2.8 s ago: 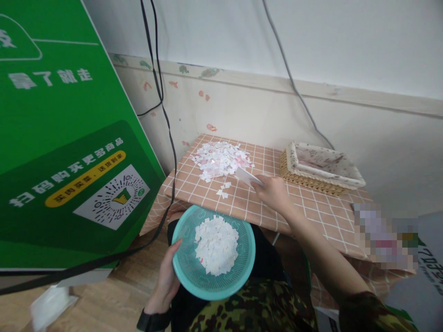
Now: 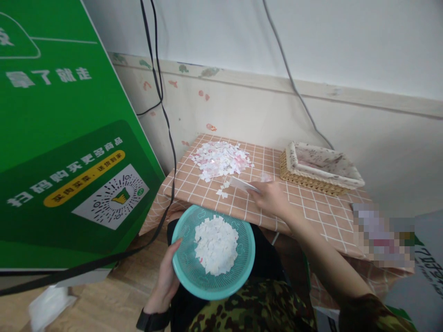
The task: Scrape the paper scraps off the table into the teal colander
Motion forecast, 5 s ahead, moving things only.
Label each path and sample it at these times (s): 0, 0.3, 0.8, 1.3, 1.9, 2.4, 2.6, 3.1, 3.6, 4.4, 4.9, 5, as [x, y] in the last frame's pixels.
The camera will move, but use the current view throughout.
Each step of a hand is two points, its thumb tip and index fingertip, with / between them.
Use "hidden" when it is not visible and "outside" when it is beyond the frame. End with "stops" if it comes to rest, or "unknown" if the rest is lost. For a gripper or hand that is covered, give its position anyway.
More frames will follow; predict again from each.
white plastic scraper: [244, 185] [241, 188] [244, 193] [235, 194] [232, 194] [236, 192] [237, 184] [237, 190] [233, 193] [222, 181] [210, 172] [207, 175]
right hand: [251, 189]/[250, 192] [250, 191]/[243, 191] [252, 197]/[244, 198] [245, 198]/[242, 201] [239, 199]/[230, 193] [246, 199]/[239, 196] [245, 188]/[241, 187] [244, 194]/[236, 191] [242, 195]/[234, 194] [230, 185]/[228, 187] [221, 179]/[220, 180] [218, 178]/[217, 178]

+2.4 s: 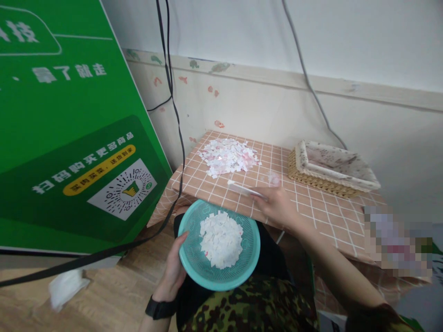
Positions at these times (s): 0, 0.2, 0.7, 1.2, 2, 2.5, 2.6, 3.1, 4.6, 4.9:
white plastic scraper: [244, 189] [245, 181] [245, 188] [241, 190] [230, 178] [218, 169] [216, 171] [218, 167] [222, 176] [222, 177]
left hand: [190, 234]/[195, 231] [190, 234]/[195, 231] [189, 233]/[194, 231] [190, 233]/[194, 230] [187, 234]/[193, 232] [183, 235]/[189, 231] stops
right hand: [254, 197]/[246, 194] [253, 186]/[249, 185] [252, 192]/[244, 188] [249, 192]/[242, 191] [237, 182]/[236, 184] [229, 176]/[228, 177] [226, 175]/[225, 175] [227, 171]/[228, 173] [229, 178]/[231, 181] [229, 178]/[231, 182]

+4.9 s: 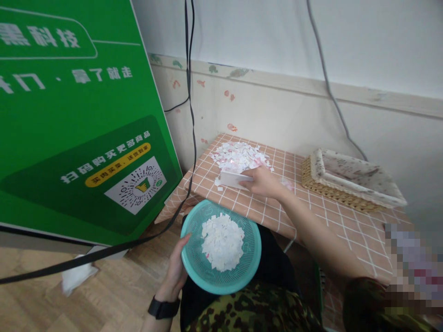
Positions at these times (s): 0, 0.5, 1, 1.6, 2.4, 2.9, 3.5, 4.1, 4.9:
white plastic scraper: [235, 180] [244, 184] [257, 189] [261, 190] [255, 175] [254, 178] [253, 177] [267, 192] [291, 191]
right hand: [242, 182]/[244, 186] [249, 183]/[252, 186] [260, 186]/[261, 187] [263, 187]/[263, 190] [263, 179]/[258, 178] [261, 180]/[255, 179] [261, 182]/[258, 184] [270, 191]/[271, 189] [292, 190]/[293, 187]

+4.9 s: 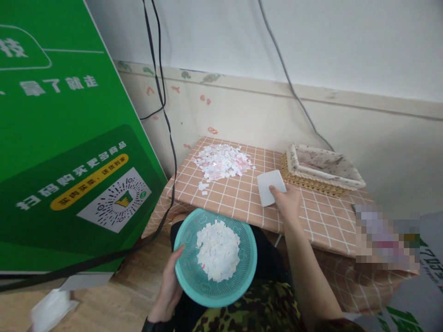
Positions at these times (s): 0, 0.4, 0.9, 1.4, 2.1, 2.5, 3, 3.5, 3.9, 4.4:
white plastic scraper: [271, 187] [217, 184] [217, 180] [221, 181] [219, 179] [226, 183] [216, 181] [208, 176] stops
right hand: [272, 186]/[273, 183] [225, 188]/[222, 189] [228, 183]/[227, 186] [232, 183]/[229, 185] [229, 182]/[225, 184] [235, 182]/[235, 187] [225, 183]/[227, 186] [216, 177]/[219, 179] stops

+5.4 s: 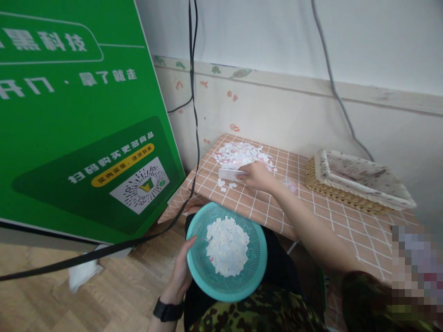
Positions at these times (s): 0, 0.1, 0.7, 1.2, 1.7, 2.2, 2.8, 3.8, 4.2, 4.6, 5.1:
teal plastic colander: [227, 252] [227, 251] [225, 251] [218, 244] [214, 241] [214, 241] [215, 242] [211, 242] [211, 242] [214, 242] [218, 244]
white plastic scraper: [232, 175] [235, 174] [238, 175] [238, 175] [239, 174] [234, 173] [248, 187] [237, 194] [233, 196] [230, 192] [247, 186]
left hand: [198, 238]/[202, 237] [198, 238]/[202, 237] [197, 238]/[201, 236] [190, 234]/[195, 231] [186, 233]/[190, 231] [185, 233]/[190, 229] [186, 232]/[190, 229] [181, 231]/[187, 228] [182, 231]/[186, 229] [184, 231]/[189, 228] [188, 233]/[193, 230]
right hand: [241, 176]/[242, 179] [242, 175]/[244, 178] [247, 176]/[251, 180] [247, 176]/[252, 180] [244, 174]/[248, 177] [242, 175]/[245, 178] [257, 191]/[261, 198] [246, 200]/[240, 198] [242, 201]/[242, 205] [239, 193]/[241, 198] [253, 188]/[258, 192]

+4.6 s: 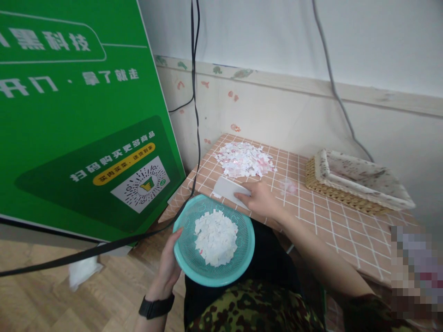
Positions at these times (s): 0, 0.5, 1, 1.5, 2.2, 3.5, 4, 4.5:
teal plastic colander: [214, 241] [218, 243] [222, 244] [223, 244] [224, 245] [221, 243] [220, 242] [219, 241]
white plastic scraper: [230, 191] [247, 186] [252, 188] [259, 186] [250, 181] [239, 192] [238, 197] [234, 194]
left hand: [184, 230]/[190, 227] [188, 232]/[194, 229] [191, 232]/[197, 229] [193, 232]/[199, 230] [194, 232]/[199, 230] [192, 231]/[197, 229] [190, 231]/[195, 229] [189, 229]/[194, 227]
right hand: [240, 193]/[241, 198] [253, 187]/[259, 192] [258, 189]/[261, 193] [265, 186]/[268, 189] [254, 182]/[260, 184] [247, 197]/[240, 195] [245, 201]/[244, 201] [241, 200]/[241, 201]

